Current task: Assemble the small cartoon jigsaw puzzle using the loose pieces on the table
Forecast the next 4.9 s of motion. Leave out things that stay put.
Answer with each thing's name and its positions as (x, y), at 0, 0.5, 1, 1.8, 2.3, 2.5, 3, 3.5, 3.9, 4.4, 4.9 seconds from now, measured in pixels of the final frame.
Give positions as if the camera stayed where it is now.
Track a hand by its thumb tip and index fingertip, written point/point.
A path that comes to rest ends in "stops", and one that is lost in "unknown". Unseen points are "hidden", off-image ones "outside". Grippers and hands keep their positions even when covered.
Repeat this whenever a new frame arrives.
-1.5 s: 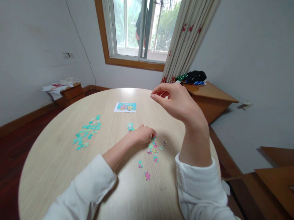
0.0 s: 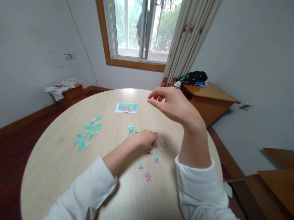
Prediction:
green jigsaw piece: hidden hidden hidden (139, 95) (140, 93) (139, 94) (140, 92) (139, 87) stops
left hand: (149, 147)/(150, 147) (150, 147)/(151, 146) (149, 146)/(153, 148) (144, 96)/(138, 94) (143, 95)/(137, 93) (141, 95)/(137, 93) (142, 92)/(136, 93) (137, 88)/(135, 89) (138, 88)/(135, 89) stops
right hand: (150, 100)/(147, 102) (148, 101)/(146, 103) (148, 102)/(146, 103) (141, 98)/(135, 94) (142, 95)/(134, 92) (141, 95)/(133, 92) (141, 91)/(134, 88) (141, 86)/(139, 90) stops

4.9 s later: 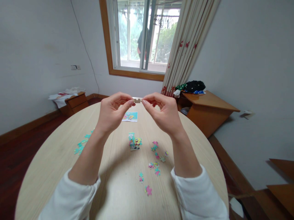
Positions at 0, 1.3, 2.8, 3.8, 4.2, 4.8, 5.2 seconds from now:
left hand: (137, 101)/(133, 103) (134, 98)/(129, 107) (137, 97)/(128, 110) (139, 109)/(137, 100) (139, 108)/(137, 101) stops

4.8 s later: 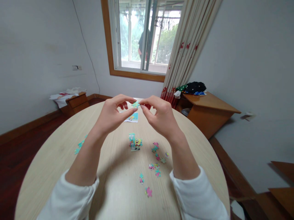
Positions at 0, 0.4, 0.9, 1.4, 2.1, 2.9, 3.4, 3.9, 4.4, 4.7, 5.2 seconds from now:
left hand: (137, 109)/(136, 104) (138, 109)/(137, 104) (142, 111)/(139, 106) (144, 112)/(140, 107) (145, 114)/(141, 108) (142, 112)/(138, 104) (141, 112)/(136, 106) (140, 111)/(137, 104) (139, 109)/(137, 101) (140, 110)/(138, 101) (139, 107)/(138, 102)
right hand: (142, 106)/(138, 108) (140, 103)/(139, 110) (136, 101)/(142, 112) (134, 101)/(145, 113) (135, 101)/(145, 115) (137, 104)/(141, 115) (138, 103)/(140, 114) (137, 107)/(140, 114) (135, 106)/(137, 113) (136, 106)/(138, 112) (133, 107)/(137, 114)

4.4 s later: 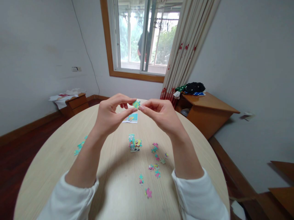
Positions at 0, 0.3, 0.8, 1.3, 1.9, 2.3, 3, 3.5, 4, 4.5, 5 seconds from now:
green jigsaw piece: (136, 105) (137, 105) (137, 105) (127, 121) (127, 136) (128, 137) stops
left hand: (139, 109)/(137, 102) (140, 110)/(138, 102) (139, 107)/(138, 103) (130, 123)/(127, 123) (129, 135)/(126, 135) (128, 137)/(126, 137) (128, 136)/(126, 136) (126, 136)/(125, 136) (126, 136)/(126, 136) (129, 136)/(126, 135) (132, 137)/(126, 134)
right hand: (136, 106)/(137, 113) (136, 106)/(138, 113) (133, 107)/(137, 114) (139, 111)/(139, 116) stops

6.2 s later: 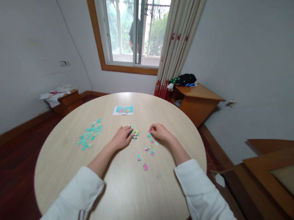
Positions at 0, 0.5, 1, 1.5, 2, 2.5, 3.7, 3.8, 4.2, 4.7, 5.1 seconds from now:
left hand: (133, 135)/(134, 130) (126, 133)/(128, 135) (122, 134)/(119, 140) (124, 134)/(120, 140) stops
right hand: (151, 133)/(150, 133) (147, 134)/(146, 134) (151, 127)/(149, 129) (156, 126)/(152, 123) (157, 126)/(153, 124) (157, 126)/(153, 124) (155, 128)/(152, 126) (155, 128)/(151, 126) (154, 128)/(151, 127) (153, 127)/(150, 127) (152, 127)/(150, 127)

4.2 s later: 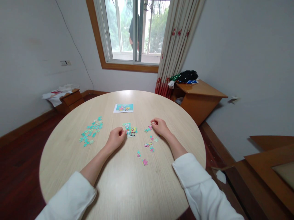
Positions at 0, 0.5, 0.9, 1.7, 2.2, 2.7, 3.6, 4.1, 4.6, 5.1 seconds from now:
white and pink jigsaw piece: (147, 145) (147, 145) (147, 145) (147, 145) (145, 144) (144, 140) stops
left hand: (125, 131)/(122, 136) (125, 131)/(121, 136) (125, 131)/(121, 136) (125, 132)/(124, 134) (125, 132)/(124, 134) (124, 132)/(123, 134) (123, 132)/(122, 134) (122, 131)/(122, 133) (120, 130)/(120, 132) (120, 130)/(120, 132)
right hand: (154, 125)/(150, 124) (152, 124)/(150, 123) (152, 123)/(150, 123) (150, 132)/(145, 130) (145, 146)/(144, 142) (148, 143)/(148, 140) (153, 126)/(150, 126) (149, 128)/(149, 127) (149, 129)/(149, 128) (152, 127)/(152, 130)

